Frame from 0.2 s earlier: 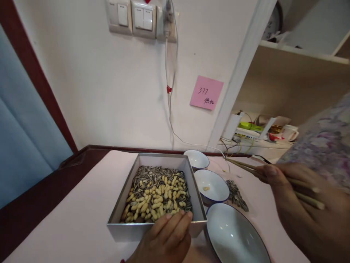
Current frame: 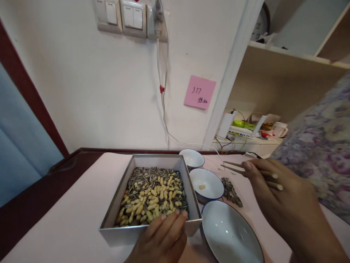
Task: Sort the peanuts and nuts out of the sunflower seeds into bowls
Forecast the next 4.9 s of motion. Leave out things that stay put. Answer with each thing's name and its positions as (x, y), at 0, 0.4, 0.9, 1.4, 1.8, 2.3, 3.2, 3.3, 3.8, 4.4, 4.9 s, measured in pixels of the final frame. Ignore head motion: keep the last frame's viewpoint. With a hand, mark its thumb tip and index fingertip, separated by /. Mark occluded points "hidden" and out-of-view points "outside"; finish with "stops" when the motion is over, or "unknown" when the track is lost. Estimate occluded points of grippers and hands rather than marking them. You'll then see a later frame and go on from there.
pair of wooden chopsticks: (250, 173) (203, 191) (177, 197) (180, 198) (179, 199) (183, 197) (237, 175) (218, 184) (181, 203) (171, 212) (171, 213)
right hand: (246, 165)/(243, 170) (202, 186)/(193, 188) (176, 196)/(168, 202) (179, 193)/(172, 203) (178, 193)/(174, 204) (183, 192)/(178, 202) (237, 171)/(228, 170) (217, 180)/(207, 178) (178, 196)/(172, 205) (171, 212)/(160, 211) (172, 213)/(162, 217)

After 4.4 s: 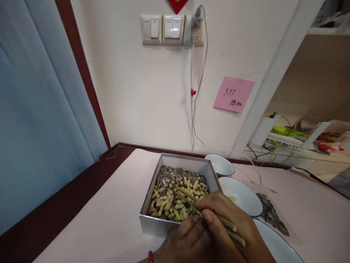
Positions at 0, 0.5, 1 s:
pair of wooden chopsticks: (207, 213) (206, 215) (307, 201)
left hand: (216, 244)/(216, 232) (218, 244)/(218, 233) (214, 241)/(215, 241)
right hand: (206, 213)/(195, 209) (208, 214)/(198, 216) (312, 200)/(298, 191)

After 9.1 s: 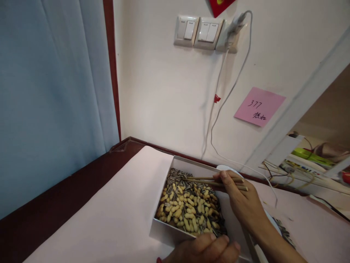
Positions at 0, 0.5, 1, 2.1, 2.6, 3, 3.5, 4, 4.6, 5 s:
pair of wooden chopsticks: (216, 183) (250, 195) outside (225, 189) (230, 193) (234, 196) (240, 201) (221, 188) (222, 188) (302, 222)
right hand: (220, 171)/(215, 179) (258, 184)/(244, 188) outside (232, 178)/(223, 185) unknown

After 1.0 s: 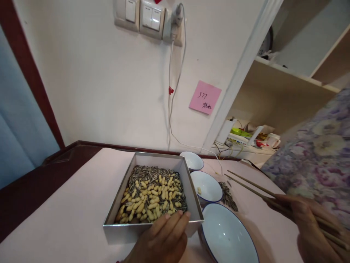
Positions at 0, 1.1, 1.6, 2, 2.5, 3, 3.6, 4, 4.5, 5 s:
pair of wooden chopsticks: (278, 202) (178, 175) (181, 177) (183, 179) (186, 182) (175, 175) (175, 175) (223, 183) (215, 188) (206, 193)
left hand: (184, 237)/(185, 233) (189, 236)/(190, 223) (186, 238)/(185, 236) (184, 236)/(184, 233) (186, 235)/(187, 229) (188, 236)/(188, 228) (188, 234)/(188, 227) (187, 236)/(185, 233) stops
right hand: (294, 203)/(279, 201) (181, 163)/(178, 172) unknown

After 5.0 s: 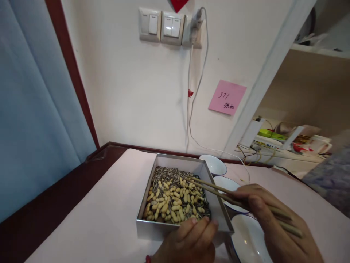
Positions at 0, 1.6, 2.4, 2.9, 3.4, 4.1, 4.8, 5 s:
pair of wooden chopsticks: (238, 200) (298, 226) (214, 191) (212, 190) (229, 188) (221, 183) (332, 221) (302, 212)
right hand: (247, 197)/(235, 198) (323, 229)/(295, 218) (219, 181)/(211, 190) (214, 181)/(208, 190) (229, 181)/(220, 188) (223, 176)/(217, 186) outside/(330, 221) (326, 216)/(299, 210)

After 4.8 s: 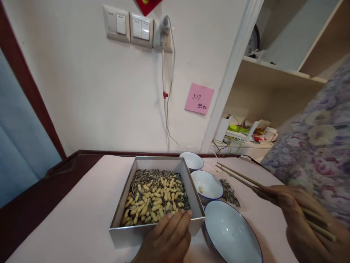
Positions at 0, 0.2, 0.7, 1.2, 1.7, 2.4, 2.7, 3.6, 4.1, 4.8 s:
pair of wooden chopsticks: (266, 192) (248, 189) (188, 179) (190, 179) (264, 193) (201, 184) (186, 177) (274, 189) (230, 186) (266, 186)
striped sunflower seed: hidden hidden hidden hidden hidden hidden hidden (205, 185) (204, 184) (221, 165)
right hand: (279, 193)/(266, 193) (260, 189)/(246, 188) (185, 173)/(186, 183) (190, 175)/(189, 185) (281, 205)/(271, 200) (202, 180)/(197, 187) (183, 172)/(183, 181) (280, 192)/(269, 189) (230, 177)/(226, 189) (267, 182)/(256, 185)

